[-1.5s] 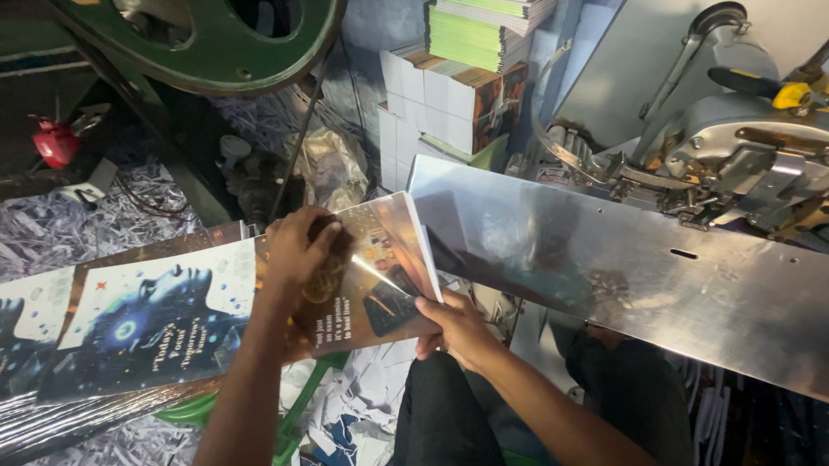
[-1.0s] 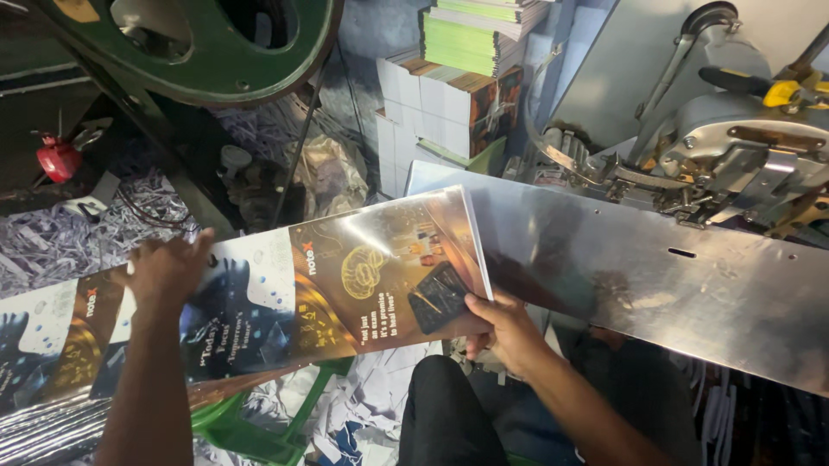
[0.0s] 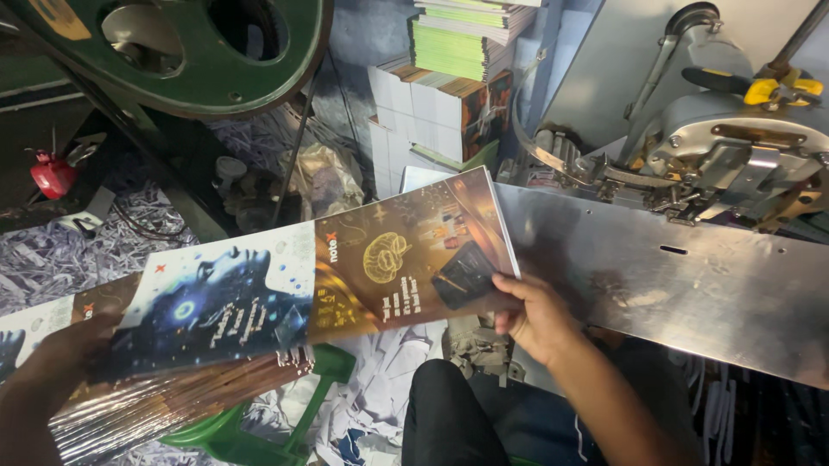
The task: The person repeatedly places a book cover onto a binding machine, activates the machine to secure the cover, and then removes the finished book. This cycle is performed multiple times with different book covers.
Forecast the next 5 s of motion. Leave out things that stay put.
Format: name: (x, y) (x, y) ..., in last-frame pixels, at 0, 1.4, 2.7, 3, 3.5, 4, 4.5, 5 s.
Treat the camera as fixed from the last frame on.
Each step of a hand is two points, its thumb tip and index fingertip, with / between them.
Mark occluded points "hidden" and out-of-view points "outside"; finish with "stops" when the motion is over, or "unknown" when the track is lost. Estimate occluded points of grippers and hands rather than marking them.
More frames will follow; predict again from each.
blue and brown covered book: (315, 282) (287, 209) (447, 237) (472, 243) (504, 249) (523, 255) (539, 256) (589, 265)
left hand: (118, 322)/(128, 333) (51, 138)/(58, 132) (314, 159)/(316, 142) (339, 167)/(343, 150) (367, 171)/(371, 154) (381, 174)/(384, 159) (393, 176)/(396, 162) (433, 183)/(433, 165)
right hand: (503, 280)/(497, 282) (535, 274)/(519, 262) (634, 228)/(632, 252) (676, 237)/(674, 258) (721, 252)/(745, 263) (743, 273)/(749, 235) (762, 279)/(772, 236) (826, 286)/outside

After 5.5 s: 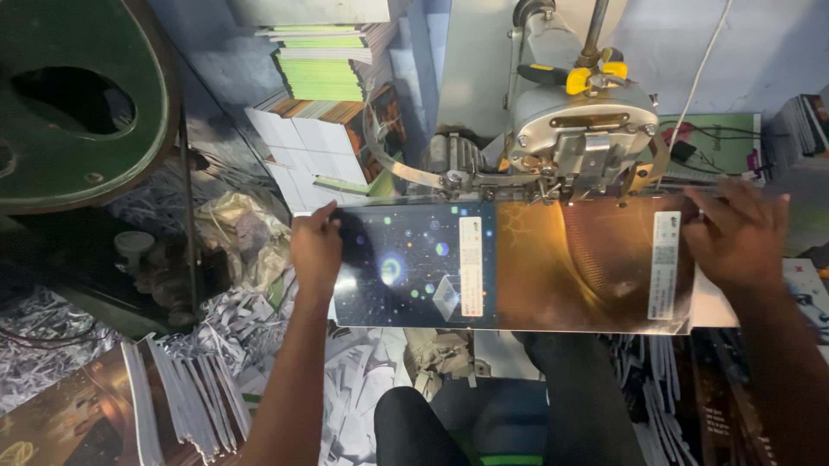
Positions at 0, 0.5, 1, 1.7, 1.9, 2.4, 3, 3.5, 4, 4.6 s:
blue and brown covered book: (496, 264) (525, 265) (555, 264) (591, 262) (595, 265) (645, 264) (680, 265) (724, 263) (735, 260) (753, 264)
left hand: (336, 222)/(332, 204) (360, 227)/(355, 204) (381, 227)/(374, 219) (409, 244)/(413, 225) (414, 246)/(418, 225) (460, 257)/(463, 224) (484, 255)/(486, 219) (506, 277)/(518, 244) (516, 276)/(527, 241) (524, 283)/(528, 243)
right hand: (694, 227)/(696, 198) (732, 226)/(736, 201) (651, 225)/(654, 200) (616, 229)/(628, 202) (599, 230)/(612, 196) (598, 234)/(613, 192) (591, 234)/(603, 193) (604, 237)/(613, 193) (615, 238)/(625, 197) (753, 242)/(742, 185)

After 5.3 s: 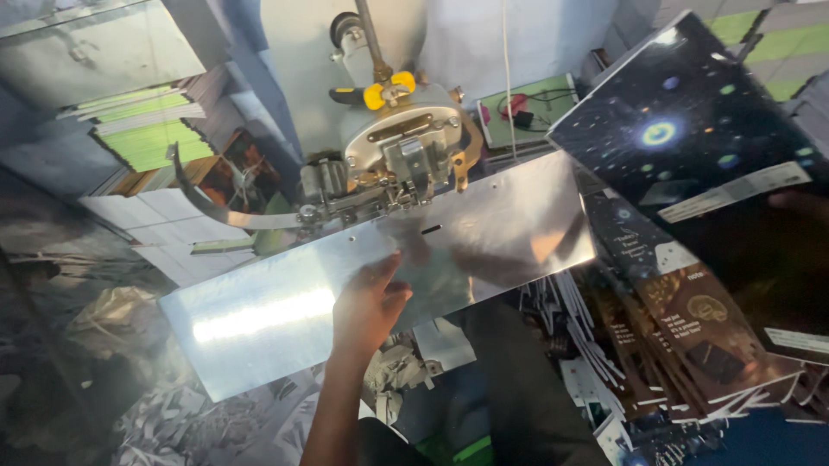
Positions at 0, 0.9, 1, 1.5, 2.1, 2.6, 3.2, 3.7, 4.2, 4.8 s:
blue and brown covered book: (749, 207) (654, 268) (658, 269) (531, 328) stops
left hand: (406, 296)/(398, 256) (401, 300)/(393, 255) (402, 298)/(393, 255) (361, 293)/(349, 286) (279, 349)/(269, 363) (225, 393)/(209, 386) outside outside outside outside
right hand: (746, 231)/(746, 210) (624, 272)/(626, 247) (620, 259)/(628, 232) (530, 238)/(524, 211) (312, 296)/(284, 272) (266, 297)/(247, 257) (262, 300)/(244, 260) (262, 297)/(243, 256) (259, 298)/(239, 256) (178, 426)/(186, 385)

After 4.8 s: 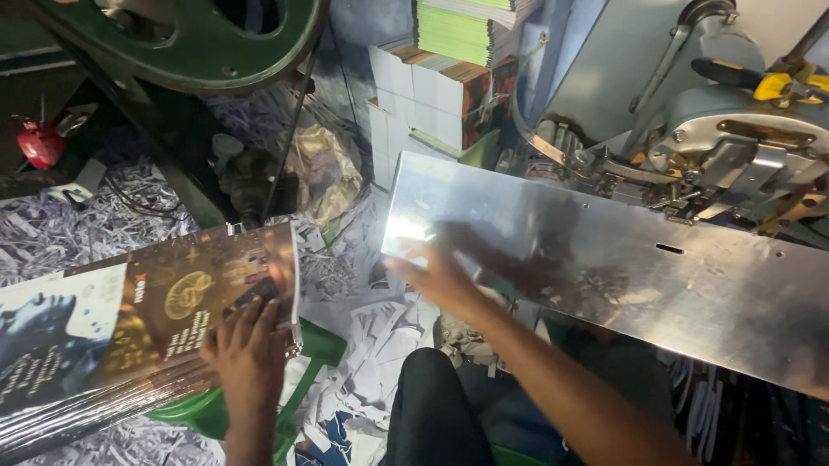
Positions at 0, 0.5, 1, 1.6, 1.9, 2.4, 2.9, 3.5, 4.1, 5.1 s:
blue and brown covered book: (114, 324) (158, 327) (232, 317) (230, 312) (234, 312) (271, 301) (314, 294) (350, 242) (336, 254) (323, 128)
left hand: (288, 326)/(270, 303) (360, 331)/(341, 302) (296, 237)/(291, 228) (290, 241)/(280, 231) (292, 246)/(283, 237) (254, 233)/(235, 255) (145, 232)/(134, 235) (65, 280)/(73, 268) (97, 217)/(81, 196) (130, 65)/(117, 37)
right hand: (390, 266)/(400, 240) (353, 288)/(349, 272) (397, 286)/(402, 263) (399, 296)/(408, 260) (392, 319)/(388, 322) (447, 309)/(438, 324) (498, 302)/(489, 314) (536, 257)/(523, 261) (556, 274)/(539, 270) (501, 221)/(498, 231)

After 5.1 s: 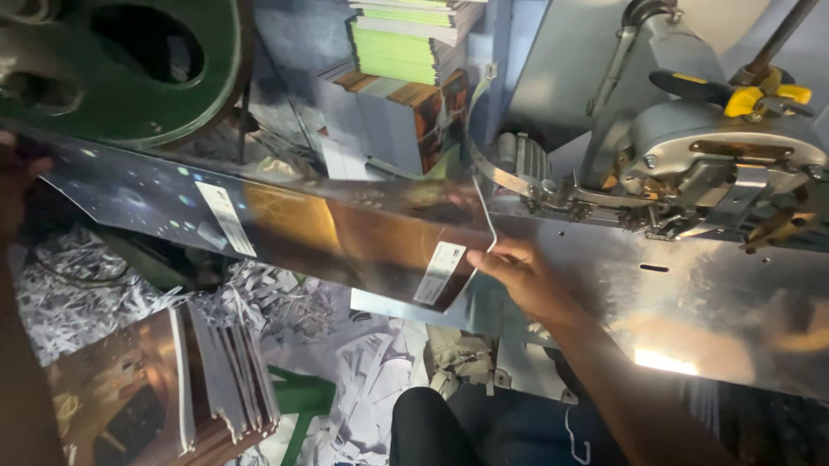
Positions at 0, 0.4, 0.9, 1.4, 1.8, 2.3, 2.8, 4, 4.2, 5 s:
blue and brown covered book: (253, 220) (337, 242) (416, 265) (460, 272) (484, 276) (491, 278) (514, 283) (589, 298) (605, 299) (653, 307)
left hand: (42, 150)/(22, 121) (173, 162)/(177, 150) (266, 193)/(267, 175) (308, 204)/(309, 181) (330, 207)/(333, 186) (334, 205)/(336, 180) (356, 210)/(360, 191) (419, 225)/(418, 200) (431, 227)/(430, 200) (467, 231)/(460, 218)
right hand: (473, 260)/(472, 269) (518, 251)/(528, 243) (597, 250)/(608, 273) (666, 260)/(671, 275) (692, 268)/(718, 233) (704, 279)/(714, 238) (731, 282)/(742, 246) (819, 296)/outside outside (747, 275)/(755, 258)

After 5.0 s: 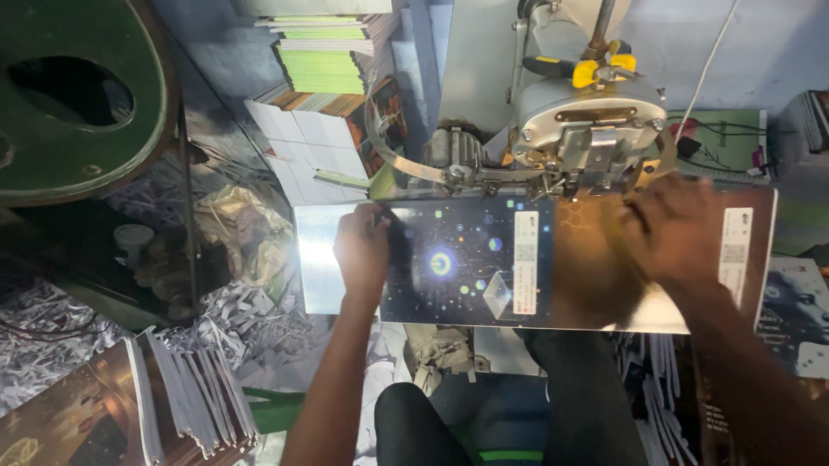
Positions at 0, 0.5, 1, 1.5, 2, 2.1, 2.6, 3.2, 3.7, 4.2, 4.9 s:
blue and brown covered book: (553, 261) (595, 261) (615, 261) (667, 260) (671, 262) (671, 260) (724, 258) (743, 257) (743, 266) outside outside
left hand: (385, 221)/(376, 209) (416, 230)/(420, 218) (434, 238)/(444, 217) (474, 241)/(483, 218) (478, 238)/(489, 217) (480, 239)/(489, 216) (521, 251)/(529, 219) (528, 256)/(541, 227) (533, 262)/(545, 226) (538, 268)/(544, 226) (533, 267)/(539, 227)
right hand: (627, 219)/(636, 203) (626, 223)/(639, 196) (594, 218)/(603, 186) (613, 221)/(626, 192) (617, 222)/(630, 190) (616, 219)/(627, 193) (598, 223)/(605, 184) (621, 224)/(630, 190) (746, 241)/(729, 180) outside outside

